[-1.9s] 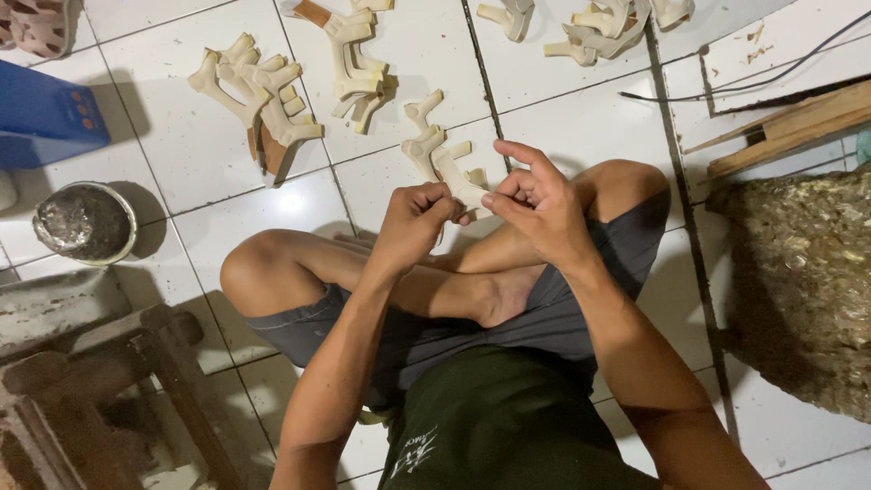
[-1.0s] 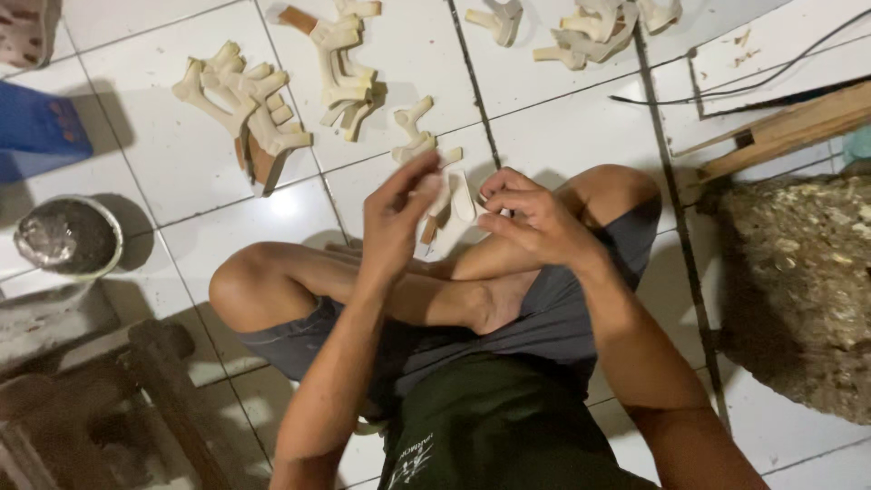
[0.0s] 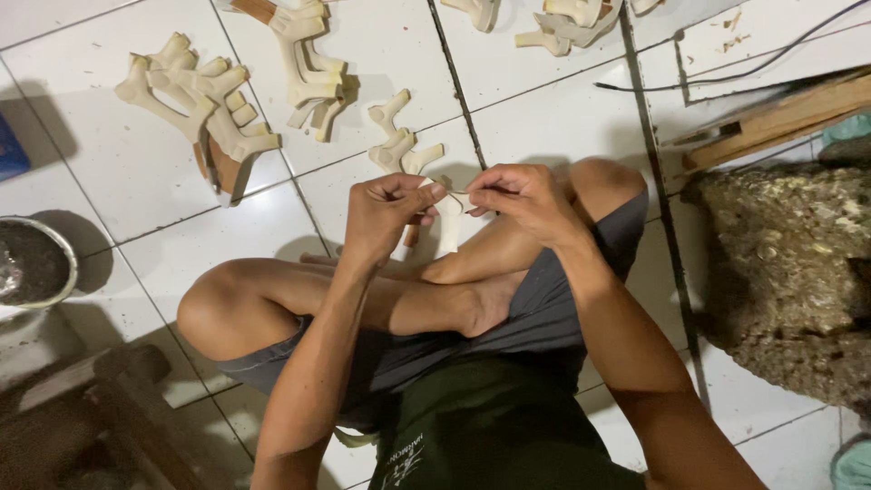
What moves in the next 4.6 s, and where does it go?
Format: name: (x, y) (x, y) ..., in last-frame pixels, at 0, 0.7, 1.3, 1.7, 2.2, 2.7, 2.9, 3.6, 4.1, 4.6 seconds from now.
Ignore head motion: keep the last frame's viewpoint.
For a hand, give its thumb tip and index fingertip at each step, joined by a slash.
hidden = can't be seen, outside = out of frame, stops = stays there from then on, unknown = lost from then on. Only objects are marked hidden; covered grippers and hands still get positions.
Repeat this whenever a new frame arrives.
cream Y-shaped sandal strap piece: (449, 211) (459, 71) (480, 54) stops
cream Y-shaped sandal strap piece with brown underside: (419, 204) (419, 204) (419, 194) (427, 192) (452, 162) (451, 177) (429, 180) (452, 218) (451, 220) (446, 181)
left hand: (436, 188)/(435, 188) (405, 166)/(410, 159) (405, 178)/(396, 179) (399, 170)/(416, 175) (434, 179)/(433, 181) (420, 175)/(436, 157) (413, 186)/(439, 180) (441, 233)/(449, 240) (441, 233)/(448, 241) (433, 208)/(451, 208)
right hand: (477, 197)/(468, 189) (489, 77)/(487, 81) (449, 171)/(449, 154) (430, 254)/(416, 220) (534, 159)/(507, 150) (526, 167)/(496, 160) (514, 173)/(495, 163) (474, 232)/(481, 157) (472, 228)/(482, 160) (458, 230)/(463, 209)

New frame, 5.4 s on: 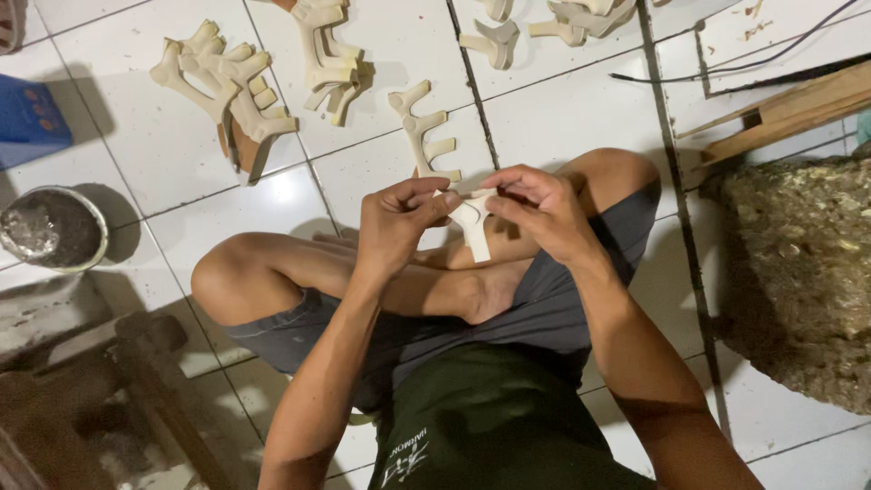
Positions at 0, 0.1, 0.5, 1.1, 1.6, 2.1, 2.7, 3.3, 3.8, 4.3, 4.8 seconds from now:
cream Y-shaped sandal strap piece with brown underside: (470, 216) (471, 220) (467, 225) (465, 232) (457, 236) (459, 221) (456, 219) (519, 21) (515, 8) (533, 18) (533, 18)
left hand: (450, 198)/(449, 186) (450, 199)/(450, 189) (453, 205)/(454, 197) (448, 210)/(456, 206) (441, 220)/(446, 202) (443, 224)/(450, 208) (450, 228)/(453, 208) (436, 187)/(427, 158) (451, 181)/(437, 162) (437, 166)/(434, 163) (352, 152)/(379, 207)
right hand: (491, 207)/(485, 188) (490, 207)/(485, 190) (489, 209)/(486, 198) (485, 220)/(484, 211) (480, 230)/(479, 222) (486, 216)/(480, 205) (482, 216)/(475, 213) (536, 25)/(532, 29) (532, 24)/(536, 24) (479, 123)/(479, 112) (490, 144)/(491, 195)

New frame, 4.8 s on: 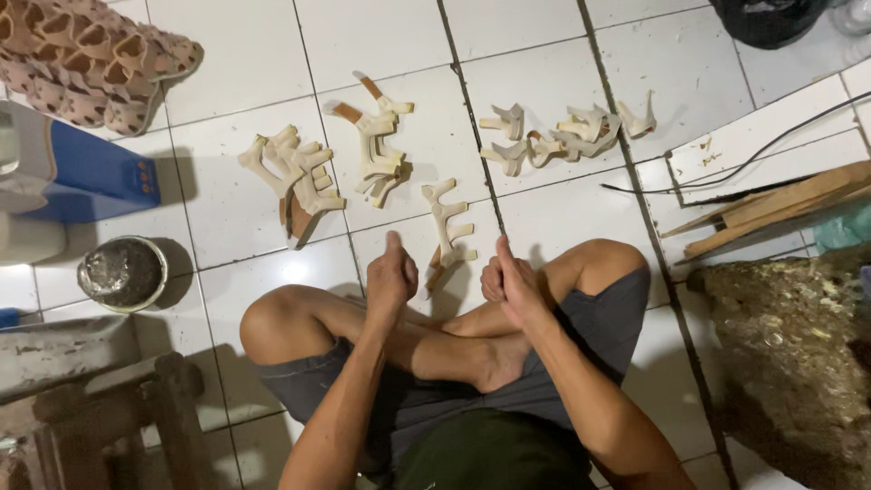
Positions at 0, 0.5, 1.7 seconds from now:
left hand: (391, 235)/(407, 282) (374, 257)/(390, 312) (403, 252)/(409, 308)
right hand: (504, 238)/(504, 281) (535, 241)/(521, 293) (538, 232)/(534, 286)

